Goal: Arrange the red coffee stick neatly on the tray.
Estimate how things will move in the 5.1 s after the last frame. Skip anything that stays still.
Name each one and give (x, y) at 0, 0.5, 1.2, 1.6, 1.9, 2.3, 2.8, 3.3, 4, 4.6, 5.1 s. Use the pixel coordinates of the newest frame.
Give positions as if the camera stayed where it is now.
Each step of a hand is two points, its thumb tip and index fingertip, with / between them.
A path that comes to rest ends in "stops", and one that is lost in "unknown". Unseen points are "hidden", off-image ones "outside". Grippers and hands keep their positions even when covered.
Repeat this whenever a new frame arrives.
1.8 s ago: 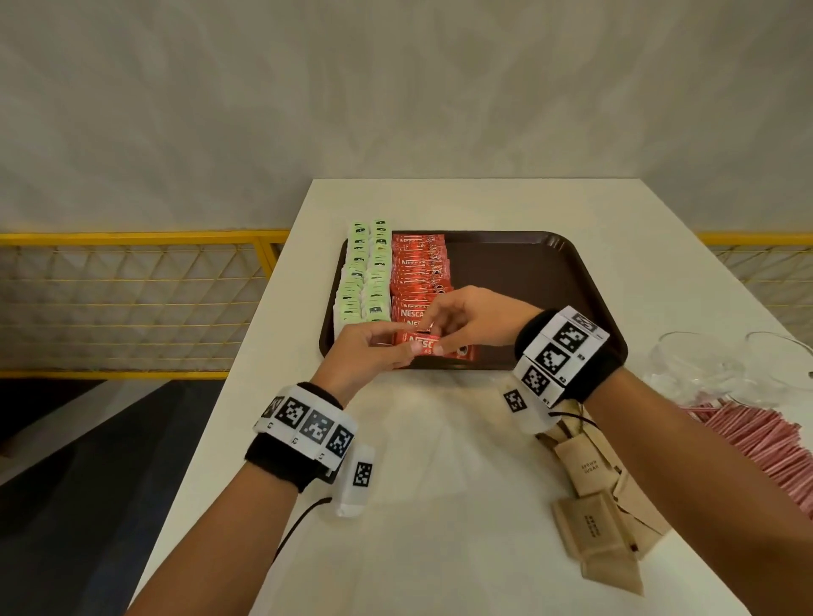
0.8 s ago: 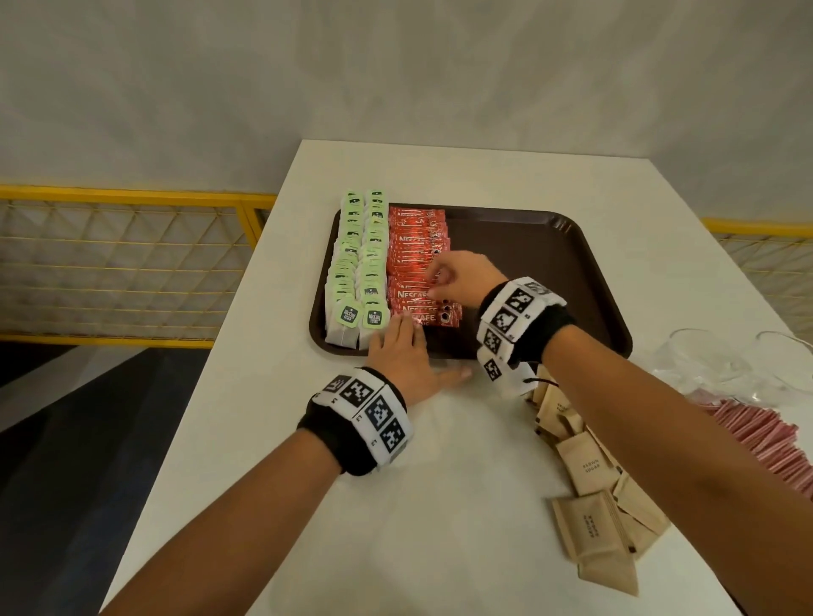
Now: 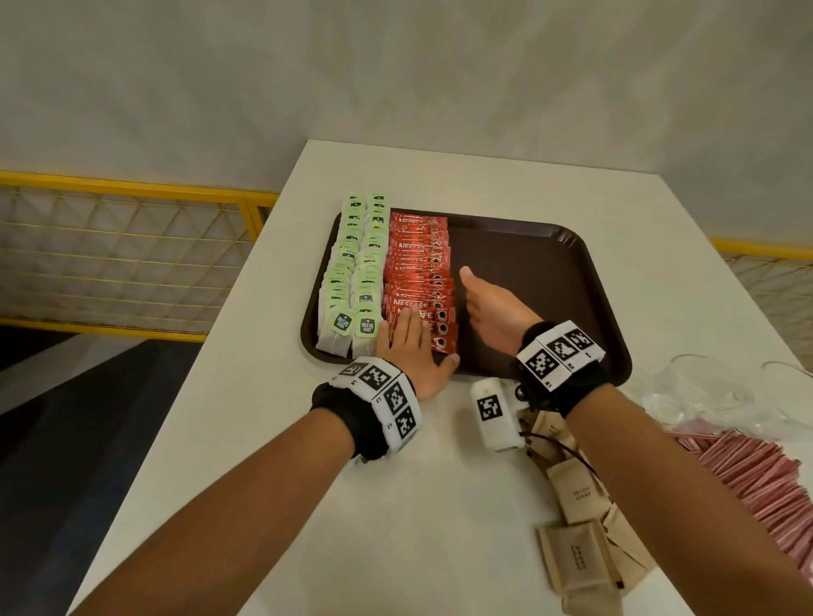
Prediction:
left hand: (453, 354)/(422, 314) (453, 354)/(432, 318) (453, 343)/(423, 311) (455, 340)/(427, 301) (456, 339)/(425, 303) (351, 307)/(348, 268) (343, 319)/(338, 300) (344, 328)/(343, 299) (350, 291)/(334, 266) (352, 264)/(321, 246) (351, 246)/(318, 232)
right hand: (460, 274)/(457, 285) (404, 280)/(410, 269) (434, 242)/(444, 249) (442, 257)/(429, 265) (424, 264)/(427, 250) (402, 316)/(401, 276) (368, 338)/(381, 311) (354, 341)/(375, 310) (434, 270)/(465, 279) (440, 247)/(465, 258) (449, 232)/(462, 242)

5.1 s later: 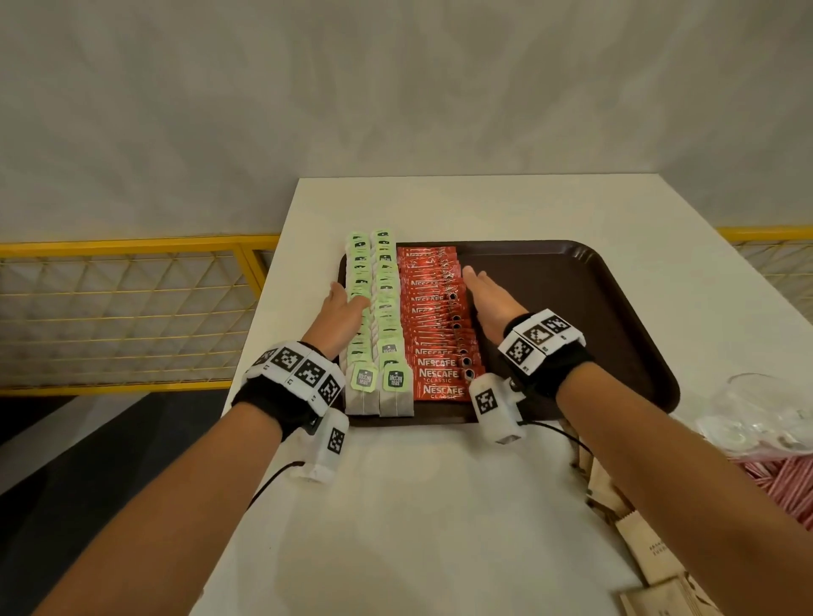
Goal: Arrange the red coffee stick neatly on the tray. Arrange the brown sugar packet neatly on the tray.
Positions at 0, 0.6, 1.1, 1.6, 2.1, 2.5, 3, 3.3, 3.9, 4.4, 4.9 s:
bunch of brown sugar packets: hidden hidden (643, 472) (663, 466) (631, 466) (597, 443) (596, 440) (573, 436) (498, 381) (430, 328) (405, 355)
left hand: (364, 294)/(325, 281) (403, 274)/(386, 245) (639, 504)/(612, 457) (703, 518)/(608, 433) (636, 493)/(613, 457) (587, 459)/(593, 429) (627, 497)/(605, 436) (588, 476)/(574, 416) (506, 365)/(505, 332) (427, 319)/(427, 288) (419, 361)/(405, 307)
right hand: (464, 266)/(476, 272) (496, 262)/(491, 256) (693, 471)/(666, 432) (697, 551)/(671, 495) (668, 501)/(645, 437) (630, 466)/(621, 423) (620, 471)/(604, 426) (643, 434)/(643, 403) (515, 374)/(493, 360) (443, 335)/(428, 309) (431, 315)/(425, 311)

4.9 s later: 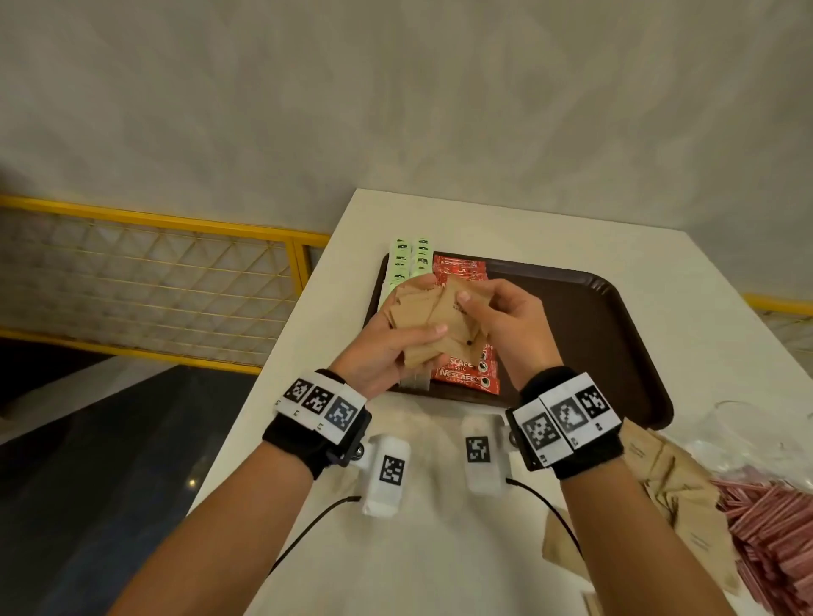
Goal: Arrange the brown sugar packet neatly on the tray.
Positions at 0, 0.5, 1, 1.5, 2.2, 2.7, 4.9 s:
bunch of brown sugar packets: (434, 321) (430, 316) (452, 300) (468, 291) (468, 287) (440, 279) (473, 284)
brown sugar packet: hidden (509, 324) (525, 303) (529, 296) (536, 280) (521, 274) (534, 270)
brown sugar packet: hidden (467, 329) (491, 288) (506, 277) (515, 258) (511, 265) (535, 240)
left hand: (446, 327)/(441, 281) (451, 321)/(449, 291) (477, 301)/(466, 276) (497, 297)/(480, 267) (498, 281)/(487, 263) (466, 271)/(456, 256) (485, 286)/(476, 264)
right hand: (461, 293)/(456, 290) (507, 301)/(498, 299) (525, 286)/(533, 289) (515, 280)/(500, 274) (520, 266)/(514, 257) (521, 262)/(516, 258) (540, 279)/(550, 278)

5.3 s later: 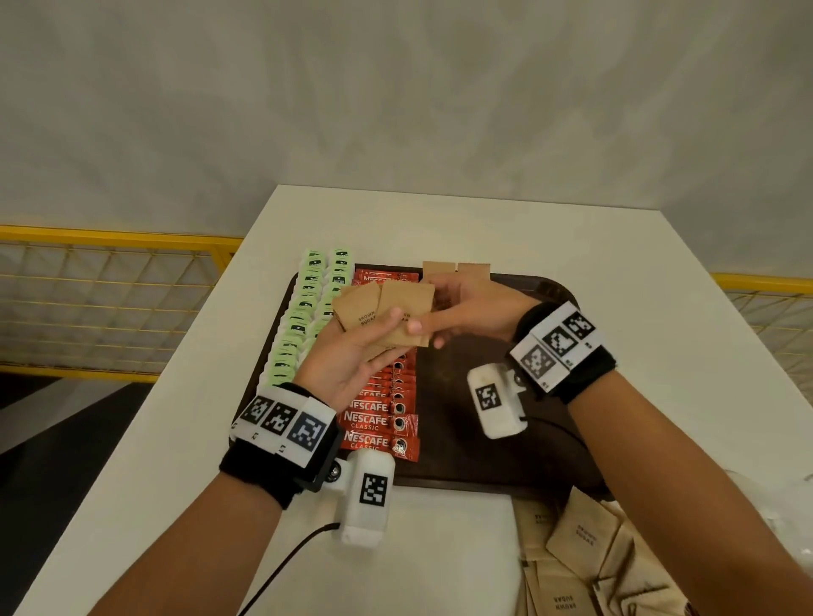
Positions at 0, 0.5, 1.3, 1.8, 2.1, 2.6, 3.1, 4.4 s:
bunch of brown sugar packets: (381, 312) (362, 313) (345, 319) (345, 323) (354, 326) (374, 312) (411, 310) (401, 298)
small stack of brown sugar packets: (408, 311) (427, 308) (466, 286) (453, 295) (452, 293) (457, 279) (477, 280) hidden
left hand: (399, 311)/(398, 290) (396, 324)/(386, 288) (381, 316)/(369, 289) (376, 318)/(366, 294) (389, 322)/(380, 299) (403, 310)/(396, 295) (435, 308)/(433, 290) (425, 307)/(417, 273)
right hand: (409, 324)/(398, 309) (436, 320)/(429, 292) (471, 297)/(473, 288) (449, 296)/(462, 288) (450, 295)/(465, 279) (469, 280)/(466, 269) (486, 291)/(491, 282) (450, 294)/(458, 293)

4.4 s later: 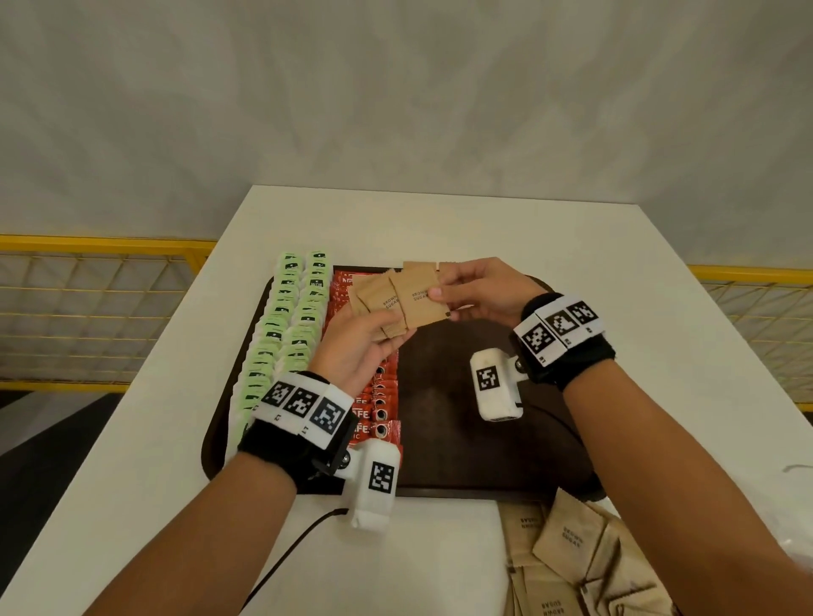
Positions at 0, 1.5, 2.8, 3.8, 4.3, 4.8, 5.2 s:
bunch of brown sugar packets: (379, 301) (337, 307) (345, 317) (319, 311) (325, 310) (369, 297) (383, 291)
brown sugar packet: (420, 295) (420, 305) (418, 312) (407, 302) (409, 303) hidden hidden
brown sugar packet: hidden hidden hidden hidden hidden (379, 299) (423, 292)
left hand: (403, 310)/(394, 275) (362, 298)/(359, 289) (365, 309)/(368, 298) (330, 295)/(336, 289) (317, 285)/(342, 279) (374, 291)/(383, 283) (401, 306)/(406, 285)
right hand: (429, 295)/(437, 295) (428, 306)/(449, 296) (419, 315)/(434, 287) (395, 316)/(403, 312) (397, 299)/(403, 297) (394, 294)/(396, 292) (418, 295)/(409, 279)

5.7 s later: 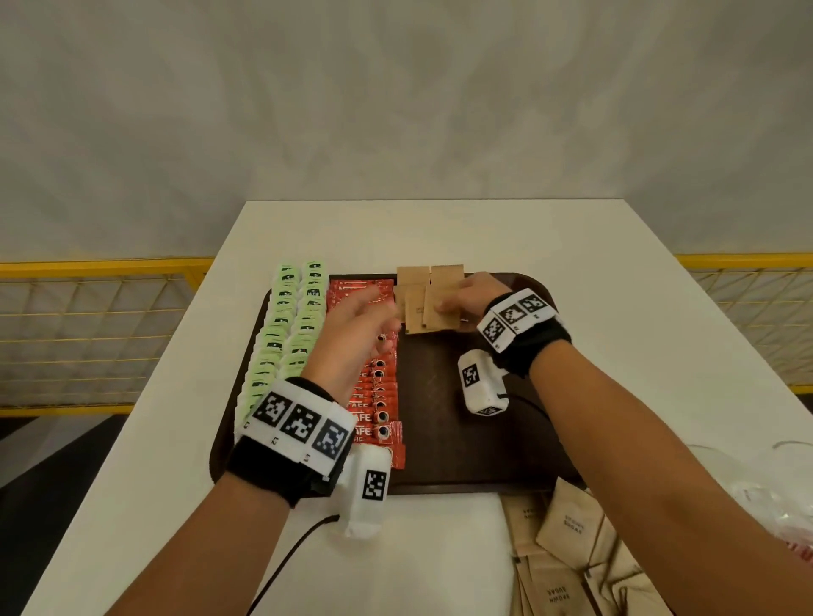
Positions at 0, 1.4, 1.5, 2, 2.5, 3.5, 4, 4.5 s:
bunch of brown sugar packets: (417, 310) (419, 310) (420, 310) (419, 304) (421, 314) (428, 346) stops
left hand: (398, 304)/(383, 282) (428, 330)/(408, 296) (436, 331)/(411, 295) (442, 329)/(412, 295) (453, 307)/(424, 260) (624, 572)/(564, 512) (644, 581)/(585, 504) (626, 582)/(607, 530)
right hand: (429, 309)/(442, 301) (464, 305)/(471, 300) (461, 304)/(469, 300) (454, 310)/(463, 303) (465, 265)/(479, 248) outside/(633, 570) outside/(632, 570) (629, 612)/(650, 554)

